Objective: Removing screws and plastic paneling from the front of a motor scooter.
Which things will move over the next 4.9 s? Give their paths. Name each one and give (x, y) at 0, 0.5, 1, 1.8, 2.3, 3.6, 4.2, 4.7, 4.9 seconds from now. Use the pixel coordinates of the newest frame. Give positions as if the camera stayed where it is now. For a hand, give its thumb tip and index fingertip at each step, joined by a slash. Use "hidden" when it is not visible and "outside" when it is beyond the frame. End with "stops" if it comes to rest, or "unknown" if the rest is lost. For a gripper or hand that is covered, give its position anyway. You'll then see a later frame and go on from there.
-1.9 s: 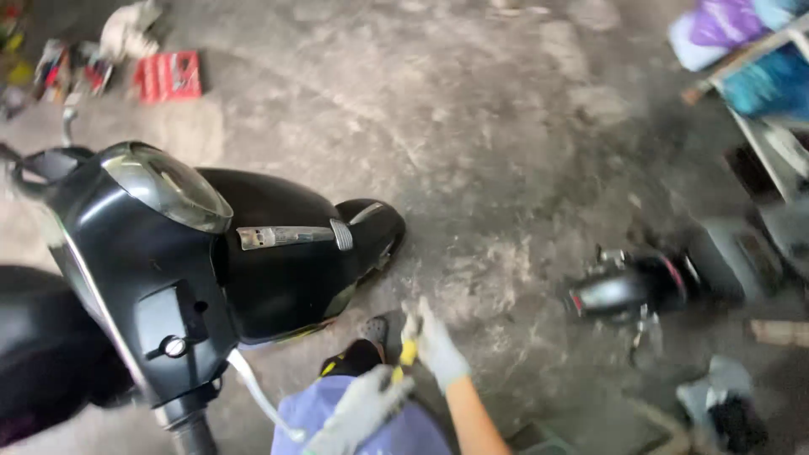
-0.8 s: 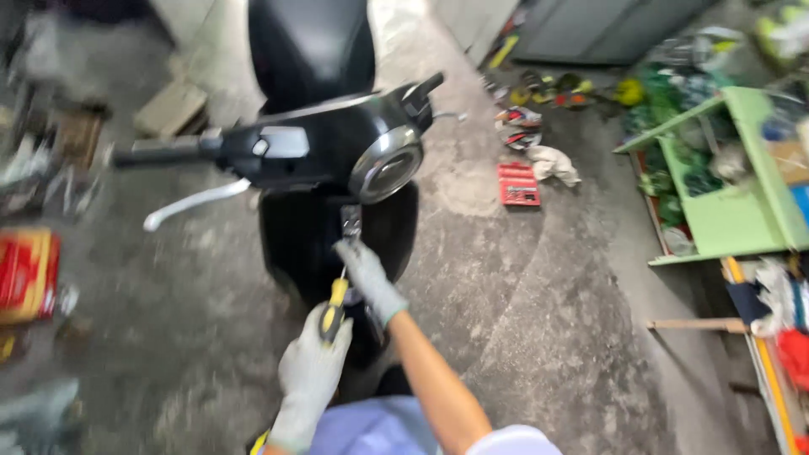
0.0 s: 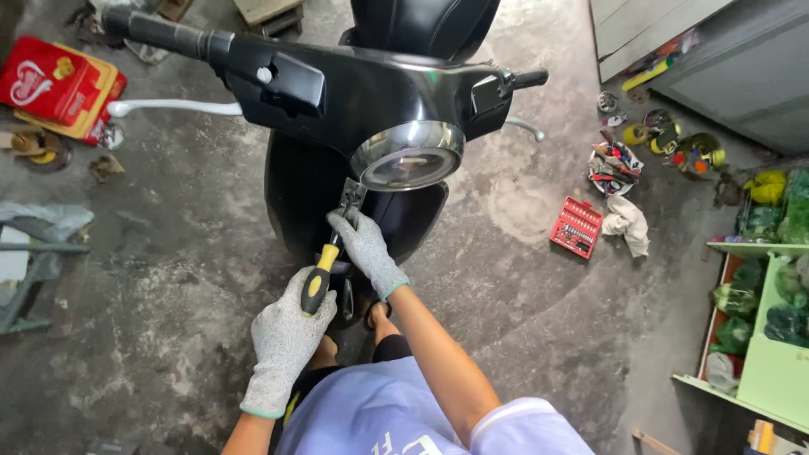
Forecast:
yellow and black screwdriver: (327, 258) (324, 260) (314, 267) (315, 268) (317, 274) (313, 272) (311, 268) (312, 275) (316, 265)
left hand: (333, 298)/(312, 269) (330, 291)/(312, 271) (296, 277)/(312, 293) (289, 295)/(305, 306) (300, 292)/(329, 306) (308, 310)/(284, 290) (307, 309)/(282, 287) (309, 312)/(279, 288) (301, 297)/(306, 308)
right hand: (333, 221)/(335, 222) (333, 215)/(336, 226) (332, 258)/(309, 249) (333, 252)/(317, 242) (325, 249)/(300, 245) (331, 239)/(313, 233) (333, 238)/(319, 245) (328, 238)/(319, 247) (331, 242)/(310, 243)

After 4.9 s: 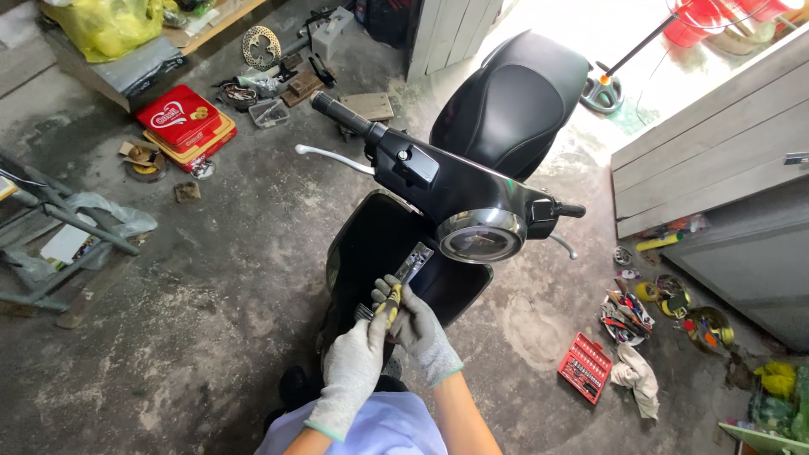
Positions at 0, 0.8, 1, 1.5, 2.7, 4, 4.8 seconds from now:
yellow and black screwdriver: (393, 300) (391, 307) (396, 299) (392, 304) (393, 294) (345, 344) (317, 377)
left hand: (382, 319)/(375, 334) (402, 330)/(375, 301) (400, 316)/(381, 317) (407, 325)/(381, 297) (369, 302)/(390, 318) (334, 361)/(330, 384) (290, 420)/(308, 410)
right hand: (409, 284)/(388, 283) (406, 286)/(396, 291) (409, 279)/(393, 283) (404, 279)/(397, 283) (417, 256)/(410, 255) (438, 324)/(433, 320) (450, 333)/(446, 320)

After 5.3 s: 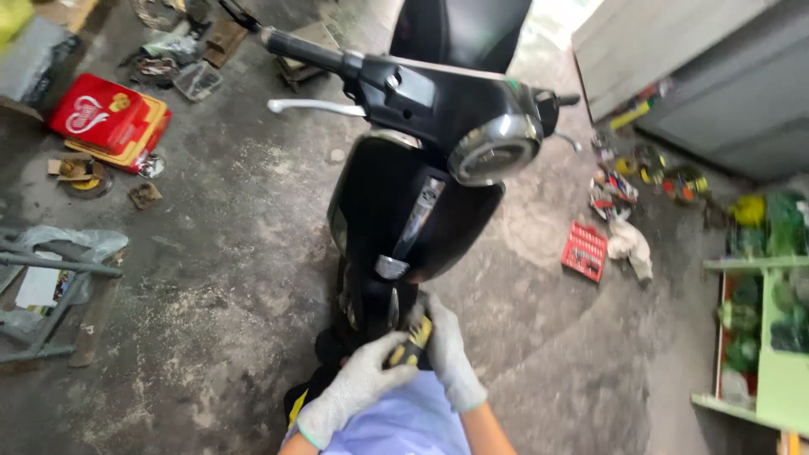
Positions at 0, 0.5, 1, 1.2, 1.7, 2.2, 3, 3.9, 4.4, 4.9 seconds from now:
yellow and black screwdriver: (417, 336) (537, 296) (576, 318) (576, 323) (551, 317) (530, 314) (525, 327) (615, 411) (704, 421) (729, 291)
left hand: (415, 373)/(414, 343) (356, 271)/(369, 272) (374, 280)/(369, 280) (363, 287)/(368, 287) (436, 200)/(415, 179) (458, 198)/(448, 177) (462, 194)/(449, 171) (419, 218)/(396, 206) unknown
right hand: (436, 293)/(414, 312) (547, 252)/(542, 284) (586, 281)/(580, 309) (587, 286)/(581, 312) (563, 275)/(559, 301) (539, 269)/(537, 293) (531, 284)/(527, 304) (627, 381)/(616, 400) (712, 401)/(705, 409) (726, 276)/(720, 284)

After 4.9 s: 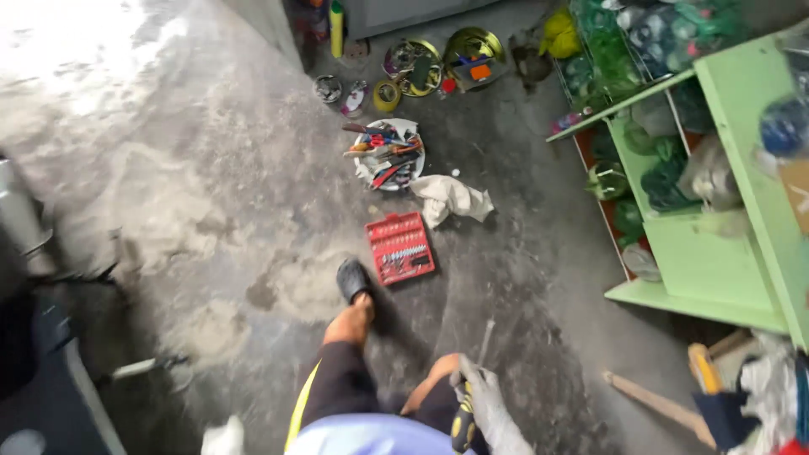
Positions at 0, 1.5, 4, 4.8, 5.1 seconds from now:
yellow and black screwdriver: (469, 392) hidden outside outside outside
thin flat file with yellow handle: hidden (326, 168) outside outside outside
right hand: (462, 359)/(457, 382) (438, 238)/(446, 236) outside outside outside

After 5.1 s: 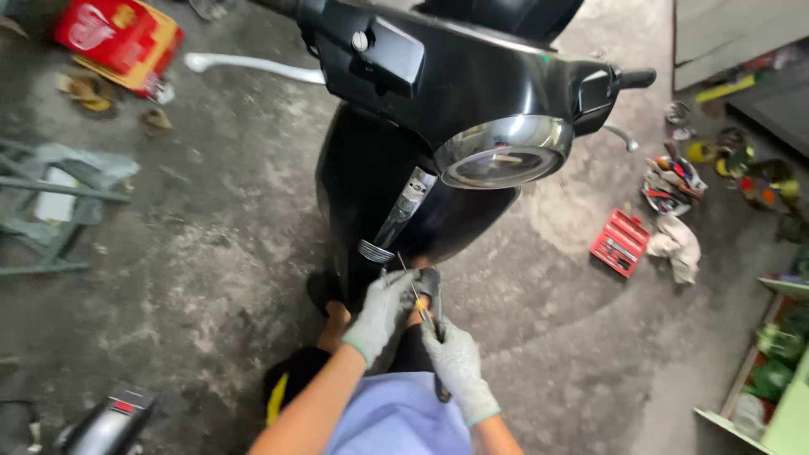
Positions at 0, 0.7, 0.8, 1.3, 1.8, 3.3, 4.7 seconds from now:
yellow and black screwdriver: (440, 348) (431, 319) (429, 316) (424, 319) hidden (439, 305) hidden
thin flat file with yellow handle: (416, 296) (411, 287) (409, 286) (410, 285) (438, 261) (426, 283) (424, 277)
chrome trim strip: (403, 209) (403, 209) (403, 209) (403, 209) (403, 209) (431, 207) (432, 206)
left hand: (407, 275)/(414, 272) (406, 262)/(416, 263) (405, 260)/(414, 261) (407, 257)/(415, 255) (403, 255)/(406, 251) (434, 221)/(412, 199) (436, 219)/(415, 198)
right hand: (425, 327)/(432, 330) (408, 309)/(418, 297) (408, 308)/(416, 300) (411, 305)/(417, 301) (458, 278)/(464, 269) (428, 305)/(436, 317) (434, 297)/(444, 300)

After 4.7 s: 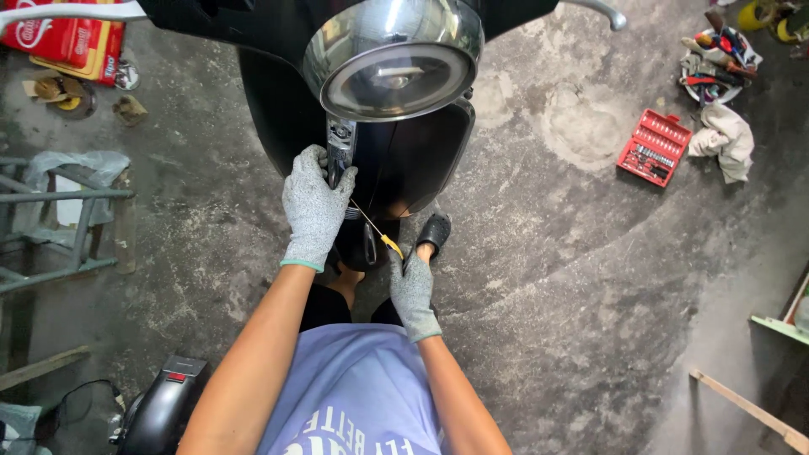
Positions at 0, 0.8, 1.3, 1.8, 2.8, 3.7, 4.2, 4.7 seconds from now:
yellow and black screwdriver: hidden hidden (445, 325) (270, 402) (123, 449) (211, 408) (199, 385) (185, 359)
thin flat file with yellow handle: (379, 234) (409, 224) (430, 242) (263, 282) (82, 346) (150, 327) (171, 330) (148, 312)
chrome trim strip: (340, 159) (325, 183) (349, 312) (232, 390) (130, 381) (183, 425) (180, 437) (175, 404)
left hand: (354, 172)/(323, 153) (323, 173)/(315, 164) (358, 282)/(371, 292) (254, 405)/(228, 370) (127, 417)/(108, 394) (187, 438)/(201, 429) (163, 446)/(183, 446) (194, 452)/(211, 438)
right hand: (393, 254)/(407, 255) (432, 236)/(429, 237) (440, 259)/(431, 289) (264, 322)/(252, 341) (108, 386)/(49, 376) (169, 366)/(171, 375) (180, 373)/(184, 352) (134, 358)/(153, 352)

